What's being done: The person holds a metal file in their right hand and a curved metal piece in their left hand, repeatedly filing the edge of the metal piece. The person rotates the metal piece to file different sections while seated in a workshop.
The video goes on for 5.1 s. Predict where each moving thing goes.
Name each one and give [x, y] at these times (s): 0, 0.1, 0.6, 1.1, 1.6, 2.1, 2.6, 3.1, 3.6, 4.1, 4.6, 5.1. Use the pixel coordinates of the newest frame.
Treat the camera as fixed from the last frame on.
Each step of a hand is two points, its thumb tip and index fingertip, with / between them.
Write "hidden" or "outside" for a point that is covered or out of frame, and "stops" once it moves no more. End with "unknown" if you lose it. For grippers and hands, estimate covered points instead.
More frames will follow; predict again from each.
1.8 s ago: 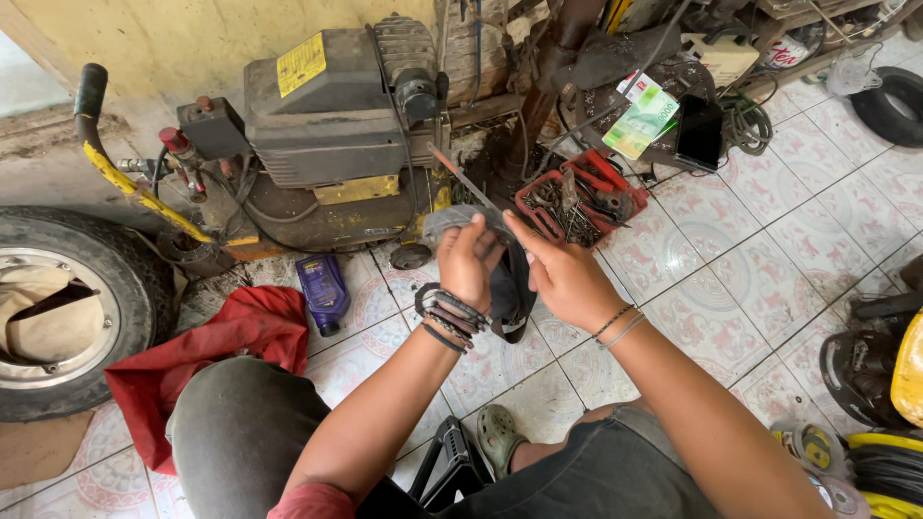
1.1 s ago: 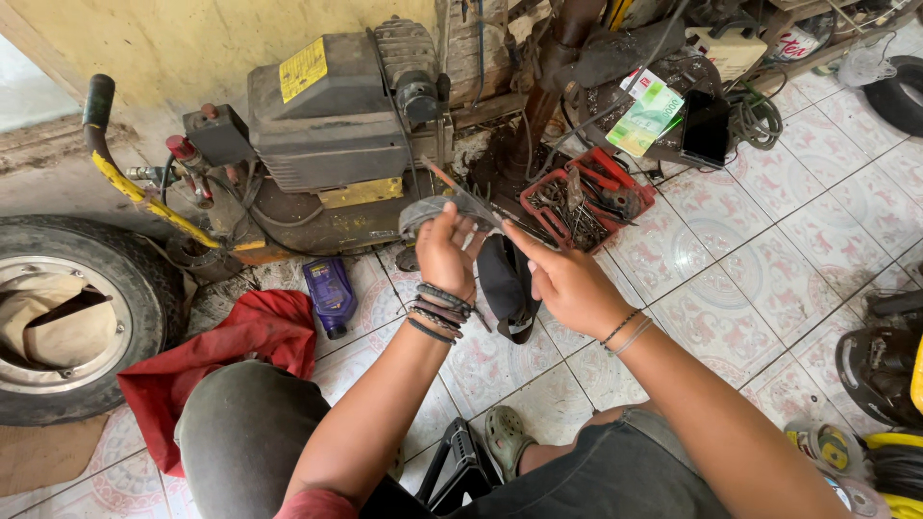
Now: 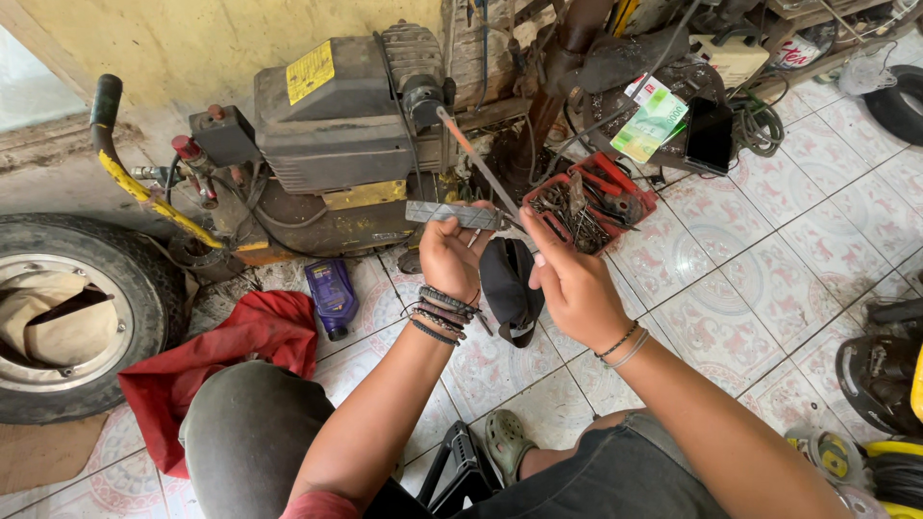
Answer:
flat metal file with orange tip: [485, 169] [494, 159] [521, 153] [479, 185] [463, 196] [471, 200] [470, 198] [479, 200] [490, 197] [486, 193] [484, 206] [488, 201]
curved gray metal brake shoe: [453, 215] [458, 213] [473, 214] [466, 208] [434, 194] [440, 200] [450, 211] [451, 207] [486, 232] [477, 226] [447, 204] [467, 216]
left hand: [456, 220]/[471, 209] [463, 221]/[479, 205] [500, 229]/[505, 214] [474, 212]/[474, 230] [434, 194]/[440, 213] [447, 198]/[451, 217] [462, 211]/[462, 228] [463, 207]/[462, 226] [507, 235]/[505, 250] [498, 225]/[496, 240] [458, 205]/[456, 222] [481, 212]/[479, 231]
right hand: [546, 259]/[524, 214] [551, 255]/[533, 209] [567, 251]/[554, 201] [542, 265]/[514, 219] [535, 273]/[502, 231] [539, 274]/[507, 233] [537, 275]/[503, 230] [543, 277]/[514, 234] [543, 266]/[515, 222] [544, 267]/[516, 223] [547, 278]/[517, 237] [549, 275]/[521, 234]

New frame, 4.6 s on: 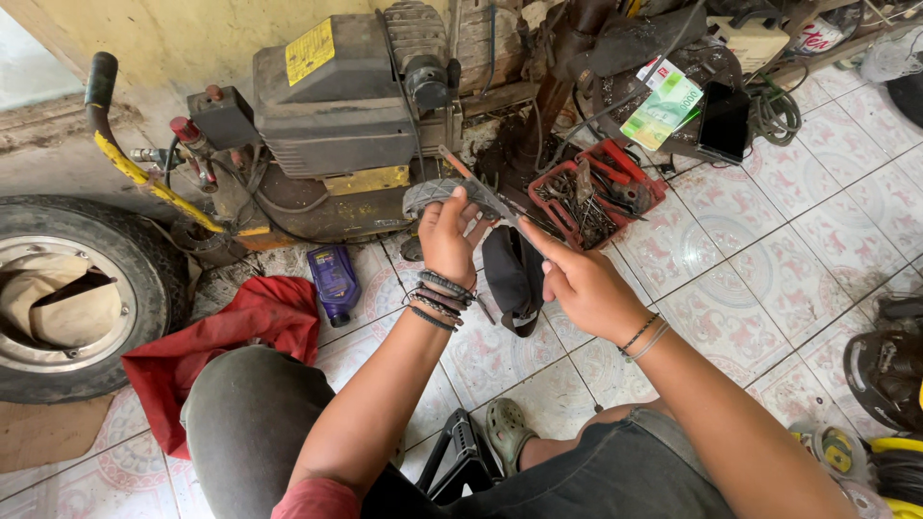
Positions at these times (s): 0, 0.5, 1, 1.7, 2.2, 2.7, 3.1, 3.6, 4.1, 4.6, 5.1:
flat metal file with orange tip: [487, 193] [492, 188] [505, 191] [497, 184] [498, 188] [487, 187] [491, 189] [494, 186] [506, 188] [491, 186] [493, 194]
curved gray metal brake shoe: [450, 190] [470, 203] [495, 223] [491, 224] [490, 221] [464, 202] [457, 196] [485, 215] [500, 226] [475, 209] [459, 199]
left hand: [462, 192]/[459, 209] [485, 199]/[482, 219] [518, 224]/[514, 241] [514, 225]/[507, 244] [510, 224]/[502, 243] [480, 192]/[476, 213] [468, 190]/[464, 211] [501, 212]/[495, 234] [518, 226]/[510, 247] [491, 201]/[487, 224] [469, 195]/[467, 219]
right hand: [551, 269]/[521, 226] [554, 266]/[525, 223] [555, 259]/[527, 215] [552, 257]/[524, 212] [553, 260]/[523, 216] [549, 267]/[520, 221] [552, 271]/[524, 225] [552, 260]/[524, 214] [556, 257]/[529, 209] [553, 264]/[525, 220] [553, 272]/[525, 226]

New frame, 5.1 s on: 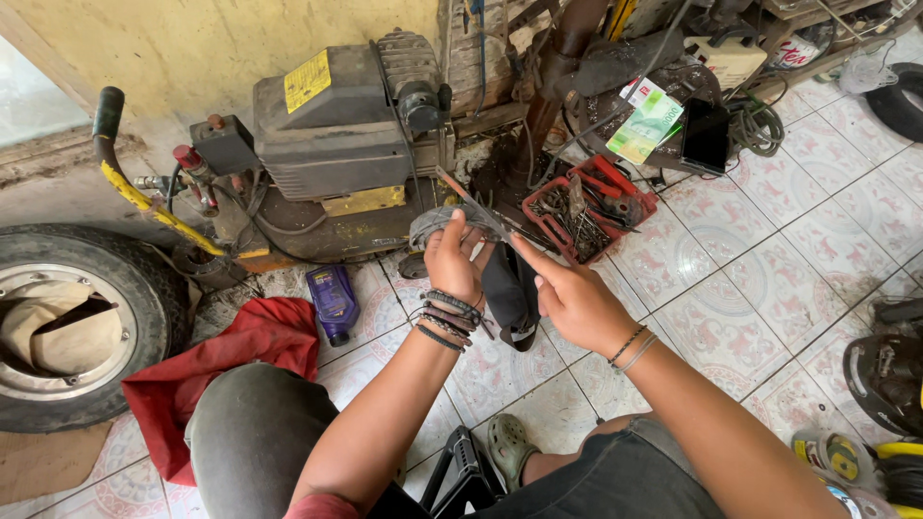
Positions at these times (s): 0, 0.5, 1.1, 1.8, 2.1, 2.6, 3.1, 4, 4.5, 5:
flat metal file with orange tip: [483, 212] [479, 209] [471, 199] [474, 206] [461, 195] [469, 209] [477, 204] [474, 212] [485, 229] [493, 176]
curved gray metal brake shoe: [451, 218] [447, 217] [454, 222] [450, 220] [453, 228] [438, 216] [456, 219] [445, 218] [406, 196] [453, 203]
left hand: [461, 214]/[460, 237] [455, 211]/[456, 232] [469, 218]/[467, 239] [463, 213]/[460, 238] [470, 219]/[469, 243] [448, 212]/[454, 232] [469, 212]/[467, 234] [457, 207]/[456, 227] [404, 195]/[411, 211] [465, 213]/[472, 180]
right hand: [544, 285]/[516, 242] [538, 281]/[509, 237] [530, 273]/[503, 230] [536, 283]/[507, 238] [525, 271]/[496, 226] [531, 285]/[502, 241] [542, 281]/[512, 239] [537, 284]/[506, 241] [557, 287]/[519, 250] [546, 263]/[527, 211]

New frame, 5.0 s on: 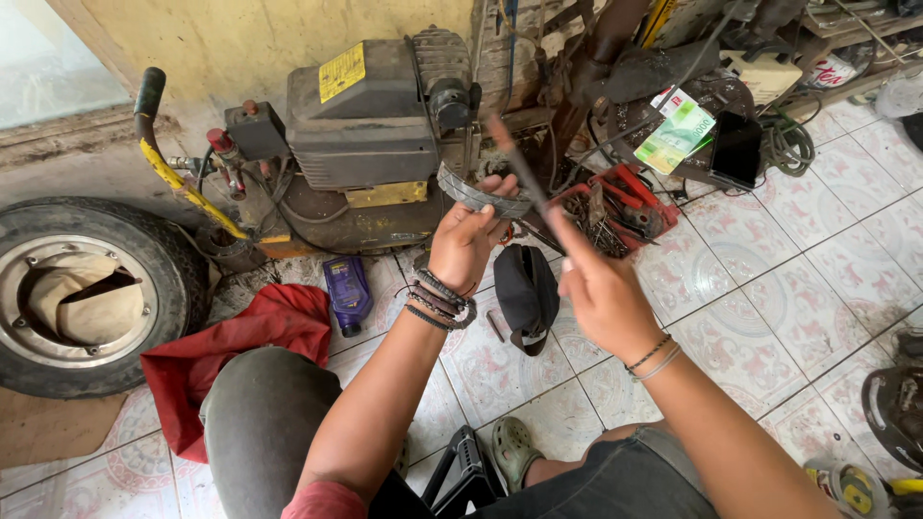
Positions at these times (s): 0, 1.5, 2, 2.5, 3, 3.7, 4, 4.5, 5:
flat metal file with orange tip: [525, 173] [537, 213] [522, 243] [508, 256] [518, 253] [501, 247] [510, 242] stops
curved gray metal brake shoe: [480, 198] [491, 223] [495, 246] [477, 262] [489, 266] [471, 258] stops
left hand: [492, 209]/[501, 176] [514, 231]/[504, 246] [508, 246]/[501, 263] [489, 263]/[484, 278] [503, 267]/[498, 282] [487, 257]/[484, 272] [499, 268]/[496, 281] stops
right hand: [572, 264]/[557, 210] [540, 286]/[548, 242] [537, 315]/[533, 272] [527, 331]/[519, 285] [537, 324]/[528, 280] [524, 323]/[514, 278] [527, 318]/[521, 271] stops

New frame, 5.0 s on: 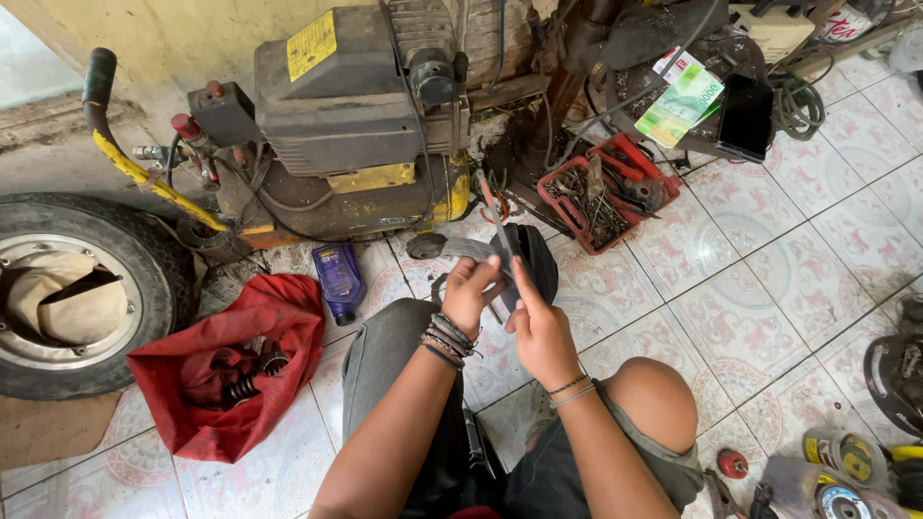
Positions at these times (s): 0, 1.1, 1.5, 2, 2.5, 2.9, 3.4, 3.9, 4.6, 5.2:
flat metal file with orange tip: [500, 229] [485, 235] [497, 235] [529, 225] [515, 247] [544, 225] [513, 249] [501, 247] [521, 233] [518, 238]
curved gray metal brake shoe: [472, 249] [456, 244] [470, 243] [478, 247] [482, 248] [492, 250] [486, 245] [477, 243] [496, 253] [488, 248]
left hand: [496, 258]/[489, 269] [474, 246]/[473, 260] [491, 250]/[486, 261] [490, 259]/[494, 238] [486, 257]/[488, 252] [492, 249]/[492, 260] [477, 245]/[479, 260] [469, 243]/[473, 261] [495, 256]/[500, 266] [489, 253]/[494, 265]
right hand: [523, 309]/[515, 262] [523, 319]/[507, 273] [529, 314]/[515, 269] [546, 303]/[543, 263] [531, 310]/[524, 285] [556, 294]/[543, 271] [530, 304]/[511, 303] [529, 303]/[509, 309] [539, 293]/[516, 309] [534, 294]/[515, 309]

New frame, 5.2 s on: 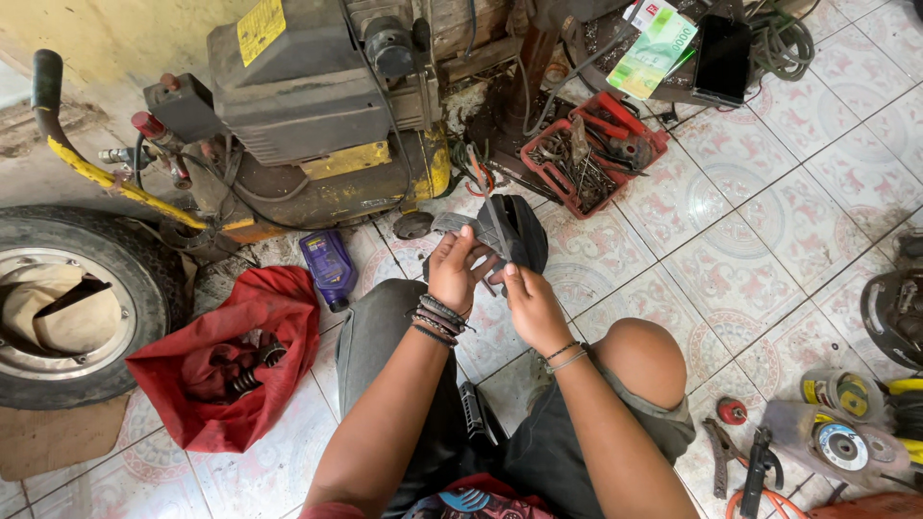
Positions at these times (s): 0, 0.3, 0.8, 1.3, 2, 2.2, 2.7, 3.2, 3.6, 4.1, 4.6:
flat metal file with orange tip: [493, 212] [473, 236] [472, 236] [473, 232] [489, 228] [485, 211] [464, 213] [458, 216] [457, 220] [463, 216] [471, 205]
curved gray metal brake shoe: [466, 225] [443, 220] [440, 221] [441, 221] [442, 220] [452, 226] [441, 220] [433, 220] [430, 222] [438, 221] [450, 222]
left hand: [467, 229]/[473, 241] [430, 222]/[444, 235] [429, 222]/[443, 234] [434, 224]/[445, 237] [431, 221]/[441, 233] [456, 229]/[454, 241] [446, 222]/[449, 235] [440, 219]/[441, 235] [436, 217]/[438, 233] [448, 222]/[449, 234] [468, 228]/[464, 237]
right hand: [513, 267]/[497, 283] [503, 279]/[498, 306] [500, 277]/[500, 307] [503, 277]/[497, 307] [510, 275]/[494, 285] [514, 271]/[499, 253] [511, 289]/[487, 242] [510, 292]/[482, 246] [509, 294]/[479, 246] [513, 292]/[485, 246] [518, 286]/[491, 236]

